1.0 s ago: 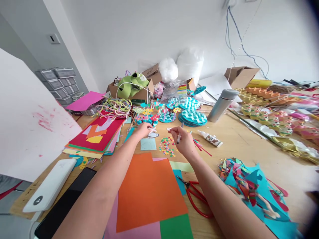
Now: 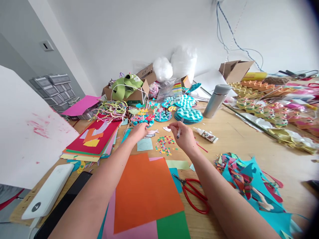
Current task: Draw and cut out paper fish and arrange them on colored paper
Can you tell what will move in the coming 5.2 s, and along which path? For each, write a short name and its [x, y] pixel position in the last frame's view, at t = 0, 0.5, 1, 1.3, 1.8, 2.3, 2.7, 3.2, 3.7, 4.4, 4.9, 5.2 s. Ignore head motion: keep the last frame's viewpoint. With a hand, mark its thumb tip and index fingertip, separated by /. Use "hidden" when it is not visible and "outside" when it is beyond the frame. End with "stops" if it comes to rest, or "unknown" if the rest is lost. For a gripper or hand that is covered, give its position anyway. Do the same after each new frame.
gray paper fish template: [150, 134] [150, 134] [150, 132] [150, 132] [151, 132] [149, 132] [149, 132] [147, 133] [151, 132] [153, 146] [158, 162] [156, 167]
slim gray pen: [179, 130] [178, 131] [178, 130] [178, 129] [160, 144] [155, 148] [156, 148] [164, 140] [174, 131] [178, 142] [179, 156] [173, 157]
left hand: [149, 132]/[149, 127] [149, 138]/[148, 131] [149, 135]/[149, 132] [147, 134]/[147, 134] [147, 137]/[148, 134] [146, 136]/[146, 133] [146, 136]/[146, 134] [148, 136]/[144, 133] [150, 135]/[146, 130] [148, 150]/[147, 143] [146, 162]/[150, 161] [144, 165]/[153, 168]
right hand: [171, 127]/[169, 128] [170, 127]/[168, 128] [170, 127]/[168, 128] [170, 127]/[168, 128] [160, 146]/[152, 145] [152, 156]/[150, 152] [154, 154]/[150, 152] [161, 144]/[155, 142] [163, 129]/[163, 132] [163, 141]/[163, 136] [168, 157]/[168, 153] [167, 161]/[164, 157]

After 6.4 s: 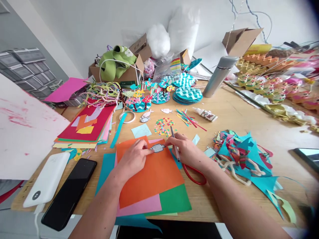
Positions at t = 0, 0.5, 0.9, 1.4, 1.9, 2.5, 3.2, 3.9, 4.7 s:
left hand: [144, 152]/[155, 152] [145, 152]/[154, 152] [148, 151]/[154, 152] [152, 153]/[155, 152] [153, 151]/[154, 152] [153, 150]/[154, 152] [153, 150]/[154, 152] [156, 152]/[157, 152] [158, 163]/[156, 162]

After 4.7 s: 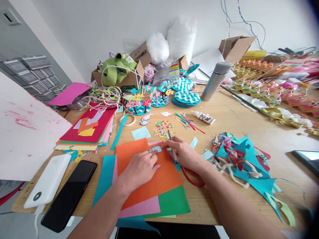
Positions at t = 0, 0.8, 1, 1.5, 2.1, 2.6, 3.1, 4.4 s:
left hand: [157, 165]/[155, 164] [158, 165]/[155, 164] [159, 166]/[156, 164] [159, 166]/[155, 165] [159, 165]/[156, 164] [160, 165]/[157, 164] [160, 164]/[156, 164] [166, 180]/[160, 159]

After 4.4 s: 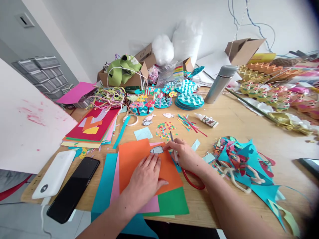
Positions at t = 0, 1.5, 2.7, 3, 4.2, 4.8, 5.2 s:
left hand: [166, 181]/[161, 159] [170, 173]/[161, 156] [171, 172]/[162, 154] [171, 168]/[162, 153] stops
right hand: [174, 152]/[164, 150] [175, 152]/[164, 150] [175, 151]/[165, 150] [175, 151]/[165, 150] [173, 151]/[164, 149] [176, 148]/[166, 144] [175, 149]/[166, 146]

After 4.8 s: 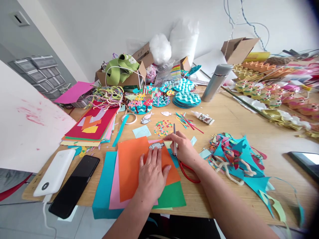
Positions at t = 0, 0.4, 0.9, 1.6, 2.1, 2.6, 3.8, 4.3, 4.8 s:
slim gray pen: [175, 139] [174, 141] [173, 141] [174, 138] [154, 133] [156, 134] stops
right hand: [173, 144]/[164, 141] [173, 146]/[164, 143] [171, 147]/[163, 144] [170, 141]/[164, 135] [154, 126]/[153, 134] [152, 136]/[154, 139] [152, 137]/[154, 139] [153, 136]/[155, 138] [154, 135]/[156, 138]

